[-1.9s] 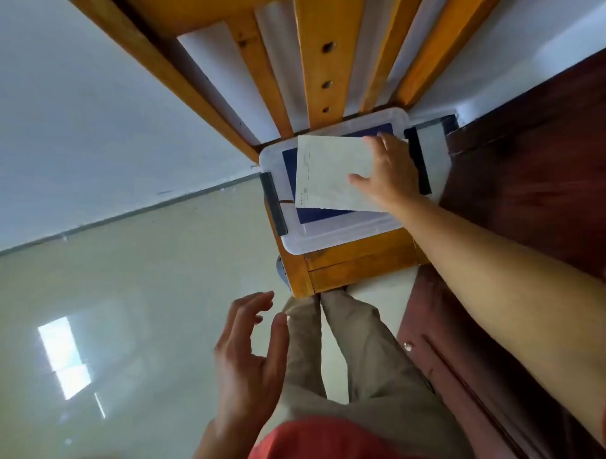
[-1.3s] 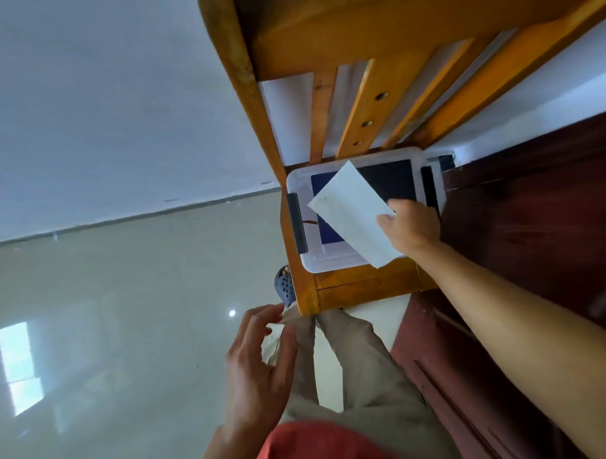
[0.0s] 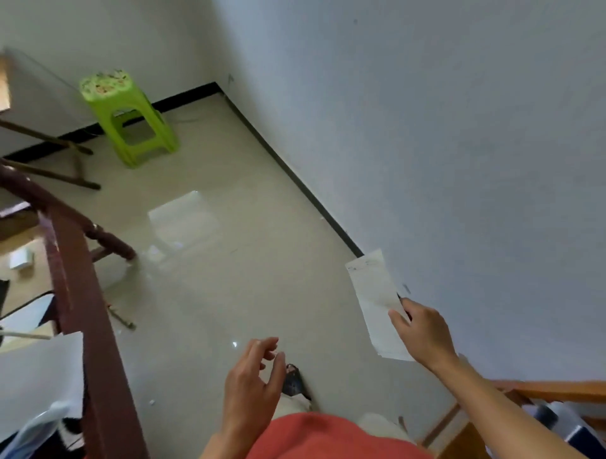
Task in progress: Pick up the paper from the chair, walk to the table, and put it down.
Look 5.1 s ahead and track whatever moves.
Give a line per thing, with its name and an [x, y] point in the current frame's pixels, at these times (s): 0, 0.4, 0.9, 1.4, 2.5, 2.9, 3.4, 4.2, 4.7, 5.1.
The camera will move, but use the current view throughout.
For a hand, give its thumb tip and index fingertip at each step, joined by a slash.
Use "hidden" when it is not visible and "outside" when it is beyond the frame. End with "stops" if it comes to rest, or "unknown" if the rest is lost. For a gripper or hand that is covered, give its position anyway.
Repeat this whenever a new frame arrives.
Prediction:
sheet of white paper: [379, 305] [295, 228] [218, 122] [135, 61] [14, 17] outside outside outside outside outside
left hand: [284, 356]/[283, 344] [222, 267]/[225, 264] [161, 131]/[163, 133] [89, 66]/[94, 73] outside outside outside outside outside outside
right hand: [393, 311]/[399, 321] [314, 233]/[318, 238] [232, 124]/[238, 129] [154, 70]/[148, 60] [32, 23]/[29, 15] outside outside outside outside outside

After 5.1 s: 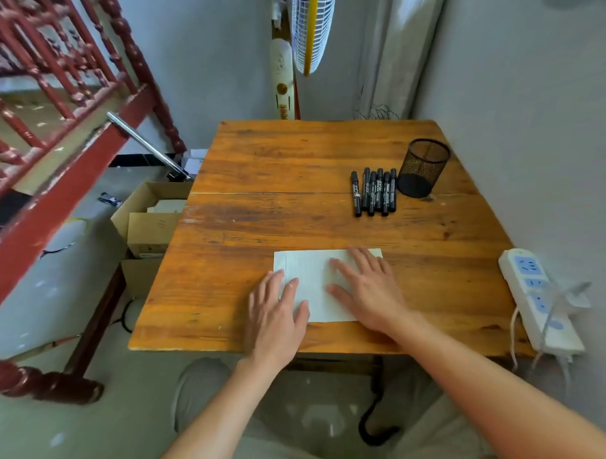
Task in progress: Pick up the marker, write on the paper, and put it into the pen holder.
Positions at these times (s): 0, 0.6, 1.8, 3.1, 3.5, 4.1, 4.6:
black marker: [356, 193] [355, 193] [338, 289] [347, 288] [355, 286] [361, 273] [341, 244]
left hand: [304, 300]/[295, 282] [309, 291]/[303, 275] [319, 299]/[311, 277] [336, 304]/[326, 314] [343, 304]/[329, 322] [301, 280]/[297, 310] [292, 306]/[287, 297]
right hand: [329, 284]/[332, 254] [351, 192]/[356, 193] [341, 282]/[342, 293] [341, 272]/[357, 290] [332, 281]/[357, 294] [343, 268]/[365, 277] [323, 237]/[326, 244]

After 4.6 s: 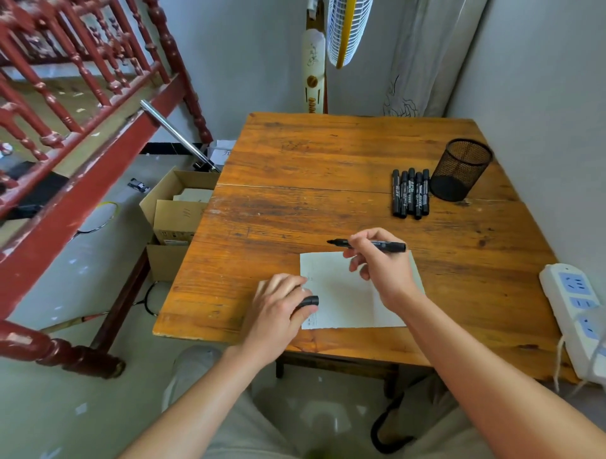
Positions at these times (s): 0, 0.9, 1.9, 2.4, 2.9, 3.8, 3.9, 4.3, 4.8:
black marker: [367, 245] [340, 258] [378, 267] [373, 281] [382, 283] [407, 262] [431, 226] [517, 114] [463, 153]
left hand: [314, 305]/[309, 295] [314, 306]/[307, 295] [316, 289]/[318, 275] [334, 298]/[336, 285] [350, 298]/[353, 284] [364, 298]/[360, 270] [372, 297]/[366, 276] [394, 278]/[383, 270] [391, 279]/[380, 270]
right hand: [351, 237]/[354, 245] [330, 248]/[339, 262] [383, 236]/[378, 263] [381, 245]/[378, 276] [384, 260]/[388, 279] [412, 269]/[404, 258] [434, 238]/[429, 229] [510, 113]/[514, 105] [458, 143]/[466, 143]

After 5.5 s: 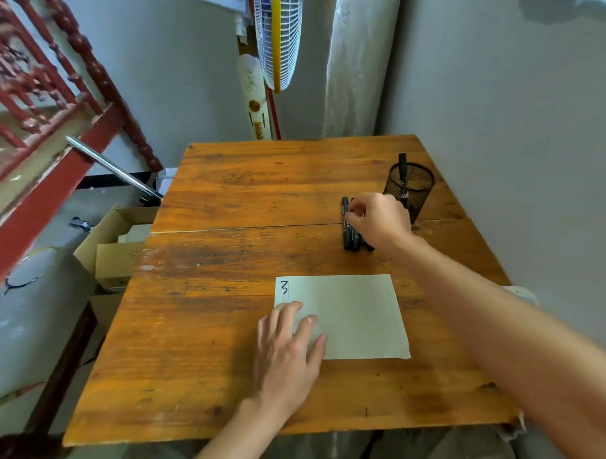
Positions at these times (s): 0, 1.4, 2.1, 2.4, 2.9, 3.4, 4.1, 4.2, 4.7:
black marker: [347, 222] [331, 339] [342, 345] [364, 325] [340, 276] [330, 290] [335, 293] [334, 296] [345, 297]
left hand: [322, 334]/[311, 324] [296, 366]/[289, 362] [307, 368]/[305, 397] [283, 369]/[282, 380] [290, 380]/[286, 367] [288, 377]/[287, 362] stops
right hand: [350, 210]/[352, 209] [311, 329]/[318, 350] [330, 331]/[335, 352] [350, 318]/[356, 333] [320, 268]/[325, 278] [311, 277]/[324, 296] [322, 283]/[330, 300] [321, 285]/[328, 302] [331, 283]/[338, 304]

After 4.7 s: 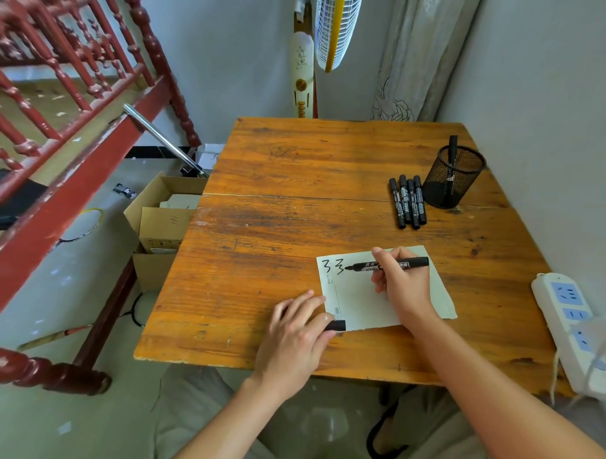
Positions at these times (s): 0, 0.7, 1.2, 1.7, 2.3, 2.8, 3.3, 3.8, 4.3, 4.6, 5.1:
black marker: [386, 265] [388, 308] [388, 317] [384, 316] [502, 158] [463, 165] stops
black marker: [397, 203] [397, 203] [397, 203] [397, 203] [397, 203] [397, 203] [397, 203] [393, 199] [394, 223] [388, 302] [399, 316]
left hand: [332, 329]/[329, 318] [345, 326]/[342, 317] [355, 336]/[353, 323] [355, 334]/[351, 320] [363, 316]/[354, 304] [362, 317]/[353, 308] [361, 320]/[353, 308] [364, 315]/[354, 308] [363, 314]/[354, 308] [357, 316]/[347, 288] [373, 328]/[361, 329]
right hand: [376, 248]/[382, 268] [387, 281]/[390, 304] [381, 293]/[389, 318] [376, 296]/[383, 318] [502, 148]/[507, 149] [462, 147]/[467, 158] [461, 153]/[479, 143] [383, 204]/[398, 197] [407, 231]/[401, 225] [395, 307]/[389, 302] [385, 300]/[397, 318]

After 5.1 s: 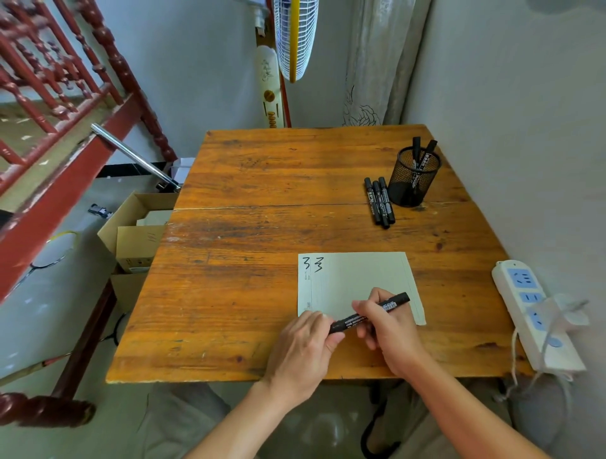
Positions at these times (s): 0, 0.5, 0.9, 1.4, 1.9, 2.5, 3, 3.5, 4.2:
black marker: [367, 314] [376, 317] [399, 294] [368, 251] [362, 259] [367, 266] [384, 270] [382, 299] [370, 329]
left hand: [342, 328]/[333, 330] [352, 329]/[340, 355] [319, 329]/[310, 335] [323, 334]/[314, 328] [321, 334]/[314, 325] [321, 335]/[315, 324] [311, 321]/[309, 310] [324, 326]/[324, 309] [337, 343]/[328, 340]
right hand: [353, 300]/[364, 316] [361, 304]/[380, 322] [385, 282]/[401, 298] [350, 247]/[355, 251] [348, 248]/[356, 262] [354, 261]/[361, 271] [379, 256]/[370, 265] [375, 276]/[378, 302] [374, 305]/[364, 325]

